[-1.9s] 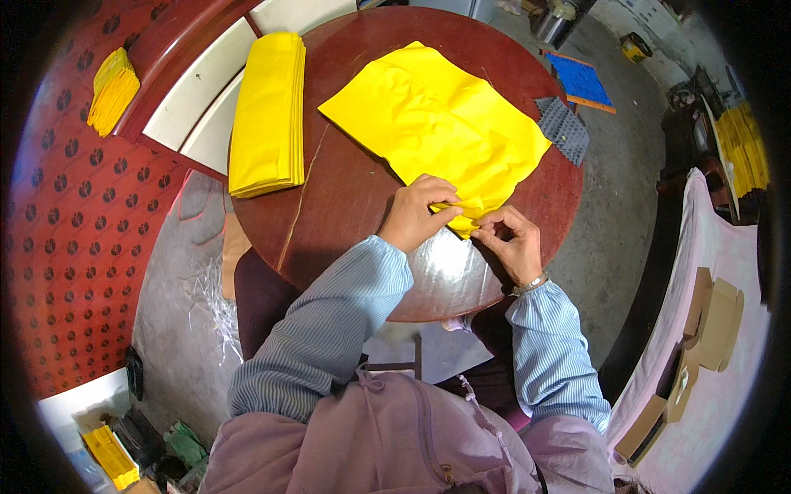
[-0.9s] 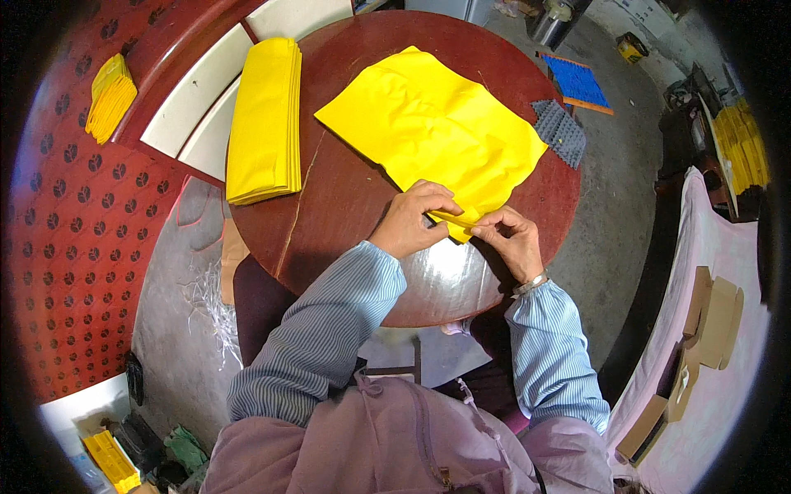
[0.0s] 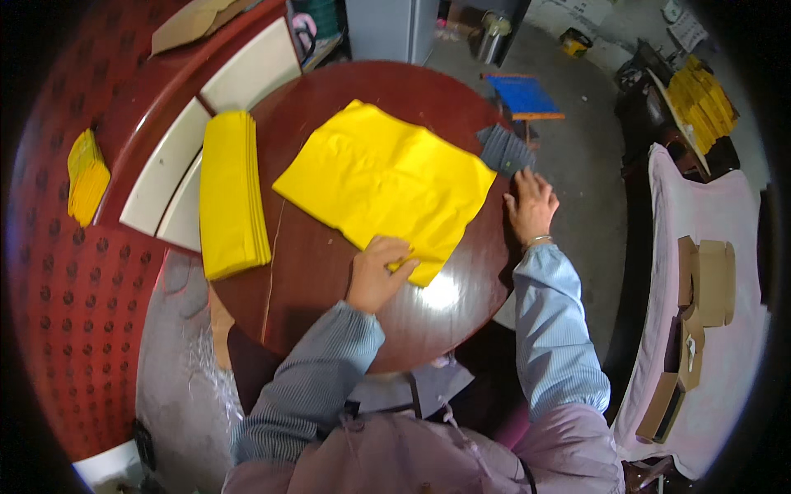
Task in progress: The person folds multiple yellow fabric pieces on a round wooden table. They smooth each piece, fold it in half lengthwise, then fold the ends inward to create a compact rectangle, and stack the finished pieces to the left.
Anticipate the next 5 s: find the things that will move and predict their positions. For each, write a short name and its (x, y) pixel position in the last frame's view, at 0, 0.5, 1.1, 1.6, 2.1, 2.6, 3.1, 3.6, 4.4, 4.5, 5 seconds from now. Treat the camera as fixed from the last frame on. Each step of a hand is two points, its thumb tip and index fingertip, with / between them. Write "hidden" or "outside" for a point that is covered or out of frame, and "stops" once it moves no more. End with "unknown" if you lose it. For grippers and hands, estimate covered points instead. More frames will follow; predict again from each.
right hand: (507, 195)/(514, 174) (433, 279)/(434, 271) (433, 272)/(439, 264) (437, 276)/(442, 262) (437, 276)/(439, 267) stops

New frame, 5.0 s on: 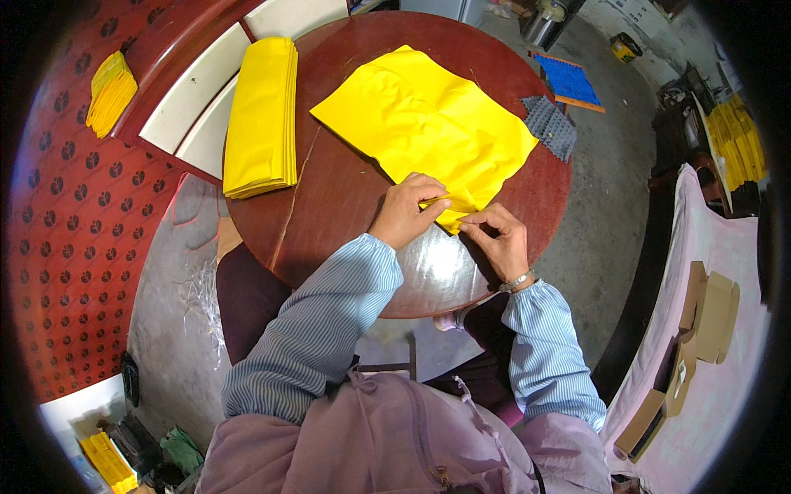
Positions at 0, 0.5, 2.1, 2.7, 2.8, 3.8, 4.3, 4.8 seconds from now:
right hand: (463, 228)/(468, 222) (462, 226)/(468, 219) (546, 167)/(547, 159) (489, 225)/(491, 214) (472, 240)/(474, 227) (464, 222)/(468, 216) (467, 232)/(468, 221) (460, 228)/(466, 220)

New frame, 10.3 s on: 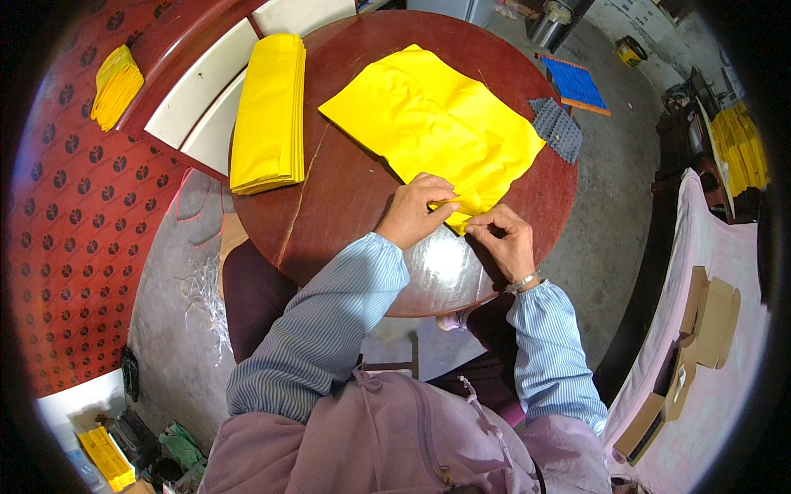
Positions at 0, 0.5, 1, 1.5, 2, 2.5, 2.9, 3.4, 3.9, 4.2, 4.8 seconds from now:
yellow fabric piece: (433, 130) (433, 129) (432, 129) (432, 129) (435, 123) (436, 124) (429, 99) (435, 93) (427, 167) (403, 233) (404, 226)
pile of wrinkled yellow fabric sheets: hidden hidden hidden hidden (435, 124) (437, 126) (430, 100) stops
left hand: (451, 209)/(450, 198) (446, 209)/(449, 198) (448, 208)/(451, 199) (449, 216)/(451, 203) (451, 209)/(452, 199) (446, 215)/(452, 200) (475, 174)/(475, 159) (429, 135)/(435, 125) (332, 218)/(342, 204) (323, 290)/(326, 274) (313, 261)/(302, 250)
right hand: (469, 230)/(473, 222) (468, 230)/(475, 225) (474, 226)/(477, 224) (477, 224)/(481, 224) (468, 222)/(483, 192) (461, 217)/(468, 201) (485, 171)/(491, 156) (508, 149)/(503, 133) (513, 239)/(510, 227) (495, 295)/(492, 284) (500, 261)/(505, 256)

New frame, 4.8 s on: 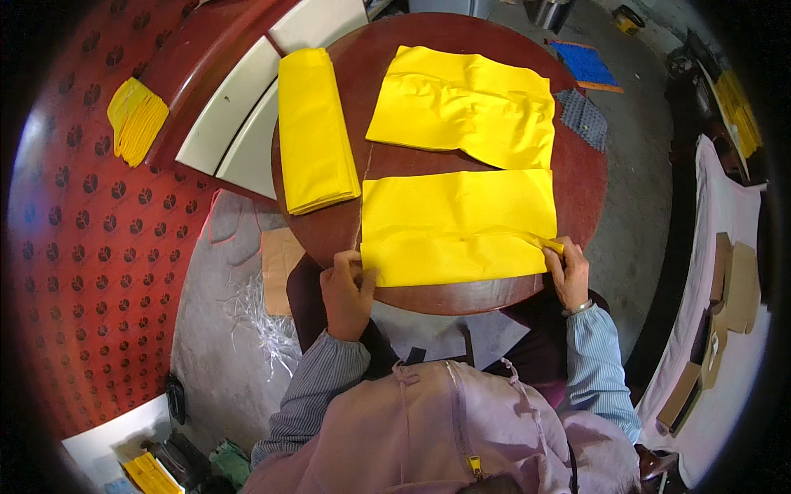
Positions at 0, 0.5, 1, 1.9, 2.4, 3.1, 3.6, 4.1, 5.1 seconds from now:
yellow fabric piece: (459, 227) (460, 229) (460, 228) (461, 224) (460, 219) (466, 208) (462, 207) (479, 248) (446, 268)
left hand: (374, 271)/(362, 262) (375, 275)/(363, 263) (378, 274)/(364, 271) (377, 260)/(365, 260) (390, 257)/(418, 238) (470, 246)/(442, 206) (434, 245)/(401, 208) (432, 260)/(431, 213) (390, 272)/(408, 243)
right hand: (547, 250)/(551, 246) (549, 251)/(552, 248) (548, 245)/(552, 247) (544, 237)/(552, 243) (541, 231)/(548, 233) (475, 248)/(474, 222) (524, 237)/(535, 207) (536, 285)/(570, 266) (525, 322)/(526, 310)

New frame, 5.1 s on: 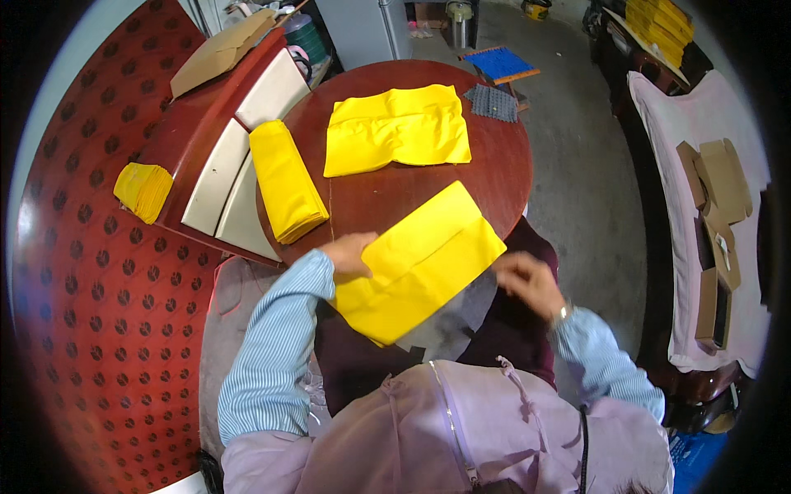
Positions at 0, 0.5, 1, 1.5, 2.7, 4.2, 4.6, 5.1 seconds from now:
yellow fabric piece: (418, 262) (423, 240) (420, 240) (426, 240) (419, 227) (417, 232) (416, 230) (422, 232)
left hand: (370, 277)/(380, 251) (392, 227)/(400, 196) (438, 248)/(440, 221) (408, 267)/(413, 247) (362, 273)/(355, 265) (362, 272)/(340, 256) (353, 266)/(330, 256) (363, 276)/(350, 263)
right hand: (498, 279)/(496, 271) (483, 205)/(492, 176) (518, 235)/(504, 211) (494, 233)/(488, 221) (502, 218)/(499, 212) (506, 204)/(510, 205) (505, 203)/(508, 192) (503, 228)/(504, 205)

